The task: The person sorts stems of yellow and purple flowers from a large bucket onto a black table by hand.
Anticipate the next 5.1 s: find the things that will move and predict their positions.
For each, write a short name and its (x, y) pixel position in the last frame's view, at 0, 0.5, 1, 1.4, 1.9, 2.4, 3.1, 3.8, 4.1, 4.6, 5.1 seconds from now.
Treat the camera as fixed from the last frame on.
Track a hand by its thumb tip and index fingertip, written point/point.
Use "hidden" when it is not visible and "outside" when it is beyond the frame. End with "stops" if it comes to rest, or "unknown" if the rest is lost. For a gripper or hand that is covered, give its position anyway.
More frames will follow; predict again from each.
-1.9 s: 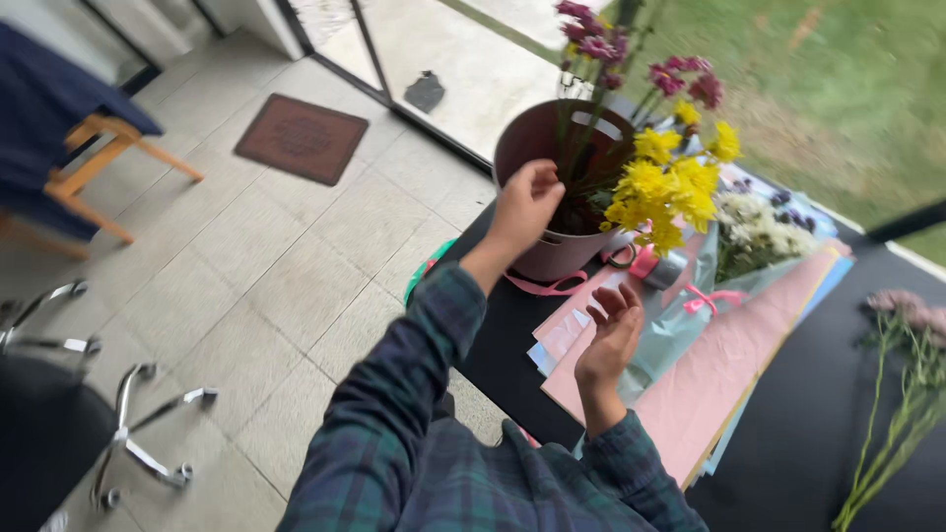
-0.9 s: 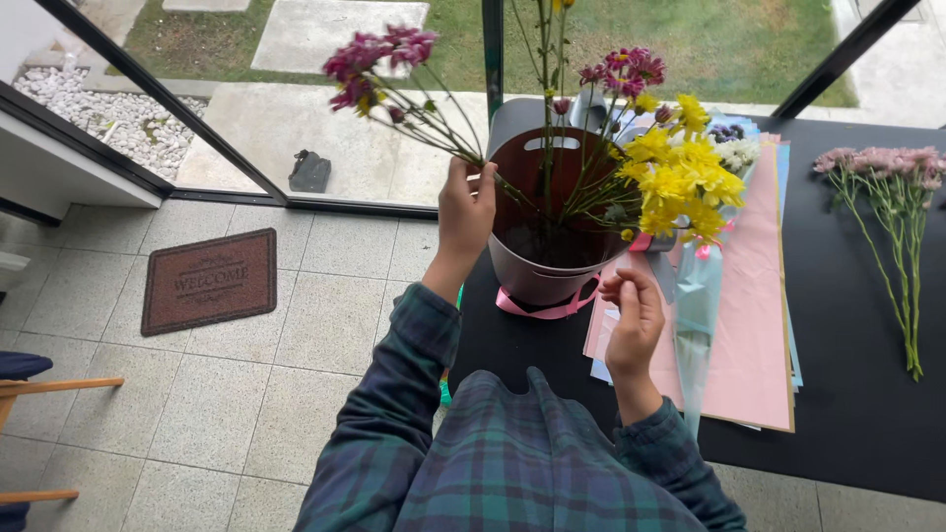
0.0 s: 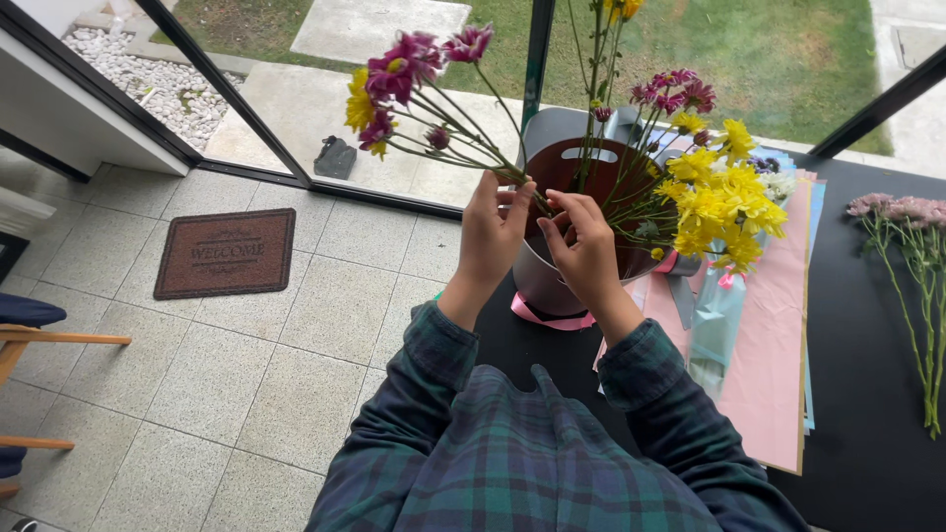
purple chrysanthemum stem: (485, 152) (547, 125) (612, 119) (642, 131) (616, 146) (417, 211) (411, 256) (406, 270) (406, 247) (413, 241) (406, 222)
yellow chrysanthemum stem: (451, 160) (500, 140) (514, 141) (506, 168) (530, 171) stops
left hand: (529, 186)/(519, 178) (555, 185)/(555, 161) (555, 197)/(560, 172) (549, 190)/(540, 189) (570, 226)/(564, 191) (481, 230)/(484, 226) (440, 253)/(445, 249) (481, 258)/(478, 238) (464, 228)/(464, 220) (455, 221)/(457, 218) (464, 220)/(464, 212)
right hand: (540, 218)/(546, 190) (559, 205)/(560, 200) (587, 198)/(587, 189) (613, 202)/(612, 192) (597, 218)/(596, 207) (550, 272)/(572, 231) (548, 280)/(580, 233) (559, 249)/(560, 237) (560, 231)/(578, 187) (550, 236)/(566, 189) (567, 221)/(568, 218)

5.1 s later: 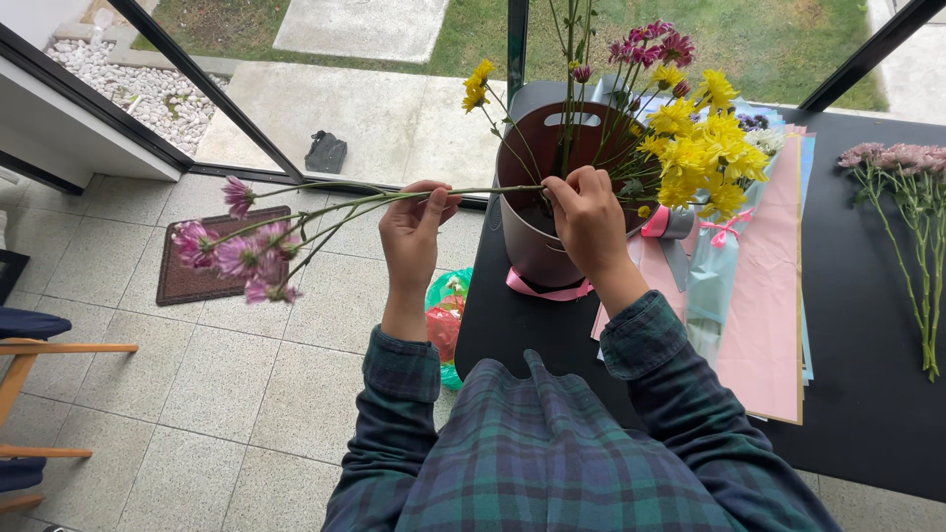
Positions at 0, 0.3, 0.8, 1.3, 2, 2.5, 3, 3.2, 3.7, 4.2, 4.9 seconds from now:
purple chrysanthemum stem: (387, 198) (391, 195) (397, 195) (376, 190) (386, 193) (381, 205) (467, 229) (599, 250) outside outside outside
left hand: (445, 192)/(445, 184) (442, 188)/(446, 187) (443, 187)/(448, 186) (413, 182)/(417, 180) (424, 191)/(428, 189) (439, 216)/(440, 190) (469, 235)/(465, 193) (605, 264)/(607, 216) outside outside outside
right hand: (550, 188)/(551, 185) (552, 198)/(592, 150) (540, 204)/(561, 157) (553, 196)/(593, 148) (547, 209)/(585, 160) (608, 211)/(641, 193) (673, 296)/(678, 290) (708, 375)/(700, 376) outside (915, 506)/(914, 501) outside

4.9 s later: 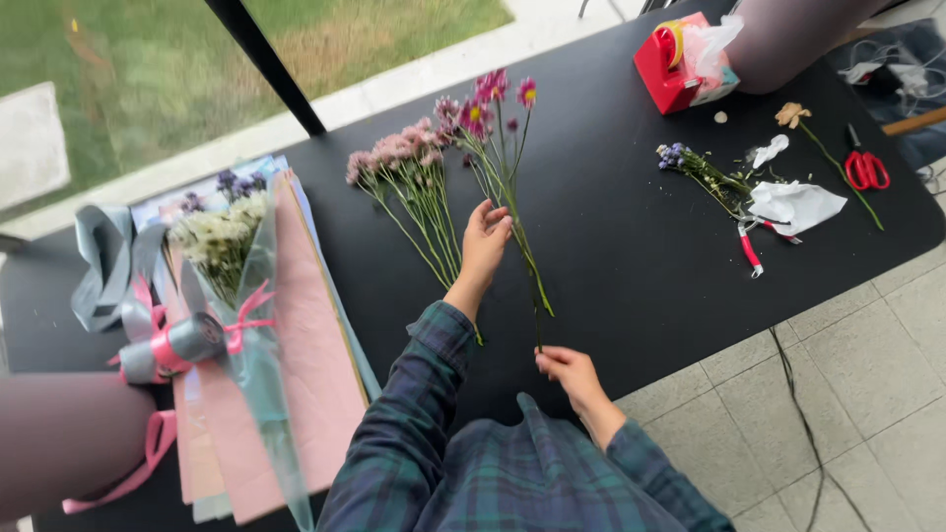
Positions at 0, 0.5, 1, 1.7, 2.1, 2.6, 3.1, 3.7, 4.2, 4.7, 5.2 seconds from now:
purple chrysanthemum stem: (513, 207) (530, 153) (511, 176) (498, 180) stops
left hand: (508, 220)/(488, 203) (543, 276)/(526, 264) (554, 294)/(539, 280) (516, 350)/(505, 336) (449, 395)/(441, 377) outside outside outside (21, 420)/(4, 395) outside outside
right hand: (536, 360)/(537, 351) (558, 287)/(559, 280) (545, 282)/(551, 273) (543, 276)/(541, 268) (532, 284)/(542, 273) (288, 452)/(299, 408) outside outside outside outside outside

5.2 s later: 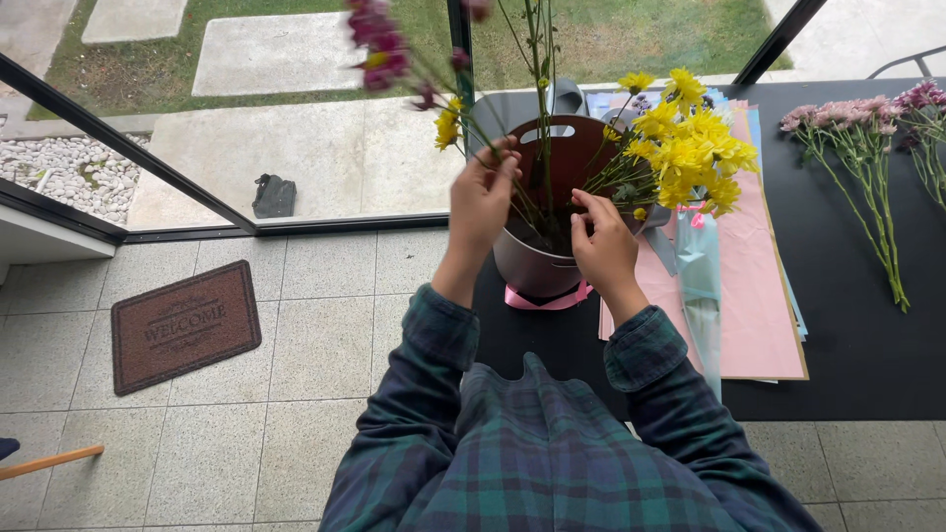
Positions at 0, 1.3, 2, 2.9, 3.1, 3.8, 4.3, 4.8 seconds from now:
purple chrysanthemum stem: (466, 126) (355, 195) (377, 191) (385, 174) (387, 177) (388, 187) (386, 189) (394, 188)
left hand: (514, 164)/(516, 142) (417, 198)/(400, 170) (433, 196)/(423, 187) (441, 196)/(429, 181) (441, 198)/(430, 184) (439, 200)/(427, 189) (439, 202)/(428, 189) (454, 195)/(442, 188)
right hand: (576, 215)/(573, 191) (563, 212)/(557, 201) (571, 220)/(599, 180) (561, 219)/(563, 213) (564, 222)/(594, 183) (549, 239)/(578, 197) (543, 244)/(571, 199) (554, 226)/(551, 216)

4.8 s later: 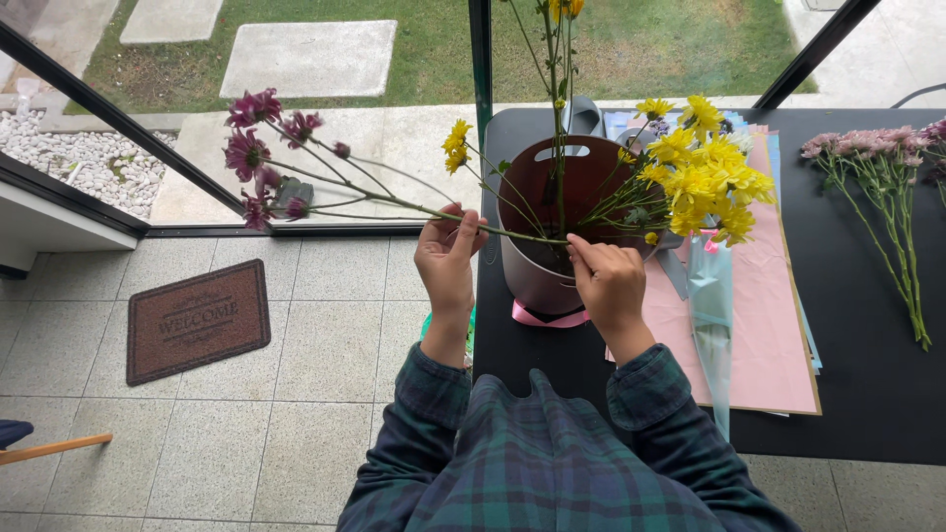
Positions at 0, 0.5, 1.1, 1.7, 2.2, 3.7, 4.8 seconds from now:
purple chrysanthemum stem: (414, 207) (408, 219) (394, 224) (440, 255) (656, 314) outside outside
left hand: (473, 216)/(460, 207) (463, 218)/(457, 219) (448, 221)/(441, 220) (483, 267)/(452, 216) (741, 356)/(736, 304) outside outside
right hand: (570, 249)/(567, 239) (564, 252)/(589, 211) (558, 259)/(578, 223) (603, 356)/(593, 350) (726, 455)/(715, 445) outside outside

